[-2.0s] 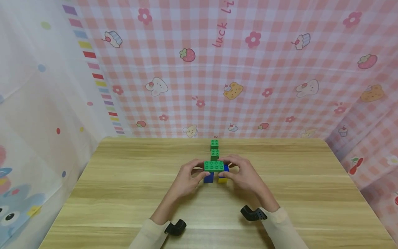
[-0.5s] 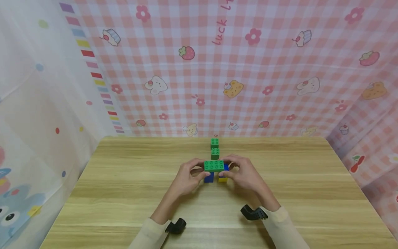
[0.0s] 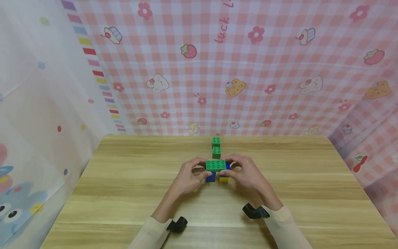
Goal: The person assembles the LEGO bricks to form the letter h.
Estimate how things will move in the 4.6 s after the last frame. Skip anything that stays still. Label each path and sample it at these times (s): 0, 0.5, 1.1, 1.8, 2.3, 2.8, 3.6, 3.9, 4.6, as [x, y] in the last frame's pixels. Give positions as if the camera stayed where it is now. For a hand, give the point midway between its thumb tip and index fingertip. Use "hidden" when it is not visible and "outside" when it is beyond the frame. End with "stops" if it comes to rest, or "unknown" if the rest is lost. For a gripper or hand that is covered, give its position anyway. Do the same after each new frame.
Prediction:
left hand: [209, 167] [210, 168] [210, 169] [211, 169] [208, 168] [202, 161] [205, 152] [208, 150] [214, 150]

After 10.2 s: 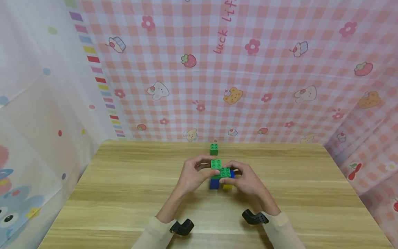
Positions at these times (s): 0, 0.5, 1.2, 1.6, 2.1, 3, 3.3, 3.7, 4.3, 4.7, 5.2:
left hand: [216, 163] [216, 165] [216, 165] [216, 166] [216, 166] [218, 166] [218, 165] [213, 163] [205, 156] [204, 154] [209, 149]

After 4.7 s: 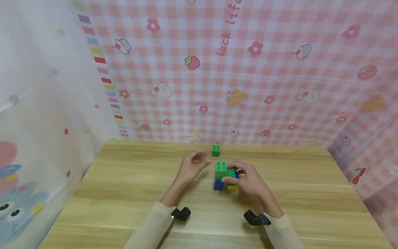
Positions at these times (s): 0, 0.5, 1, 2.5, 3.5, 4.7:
small green square LEGO brick: [216, 150] [216, 150] [216, 150] [216, 150] [214, 156] [209, 162]
left hand: [206, 155] [211, 150] [213, 148] [216, 149] [214, 153] [208, 158]

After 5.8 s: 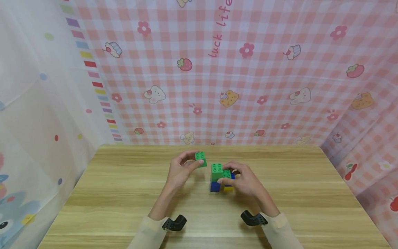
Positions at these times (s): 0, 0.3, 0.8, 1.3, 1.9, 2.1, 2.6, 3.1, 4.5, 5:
small green square LEGO brick: [201, 158] [201, 157] [204, 156] [207, 155] [213, 157] [215, 159] [217, 161] stops
left hand: [201, 156] [201, 154] [204, 153] [206, 153] [213, 155] [214, 156] [216, 158] [217, 159] stops

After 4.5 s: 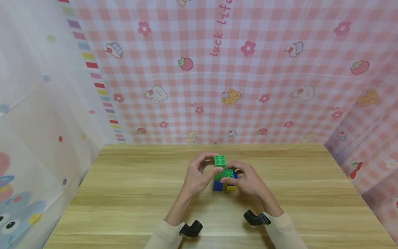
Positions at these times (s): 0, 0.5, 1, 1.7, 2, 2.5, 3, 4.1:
green, blue and yellow LEGO assembly: [225, 179] [225, 179] [225, 179] [225, 180] [225, 180] [222, 179] [219, 179] [217, 180]
small green square LEGO brick: [220, 174] [220, 174] [221, 174] [220, 173] [219, 173] [216, 173] [212, 171] [210, 166]
small green square LEGO brick: [220, 163] [220, 163] [220, 163] [220, 163] [219, 163] [216, 162] [212, 160] [210, 152]
left hand: [219, 161] [219, 161] [218, 161] [217, 171] [215, 174] [212, 173] [209, 172] [206, 170]
right hand: [219, 172] [219, 172] [218, 172] [225, 173] [227, 175] [225, 175] [222, 175] [221, 172]

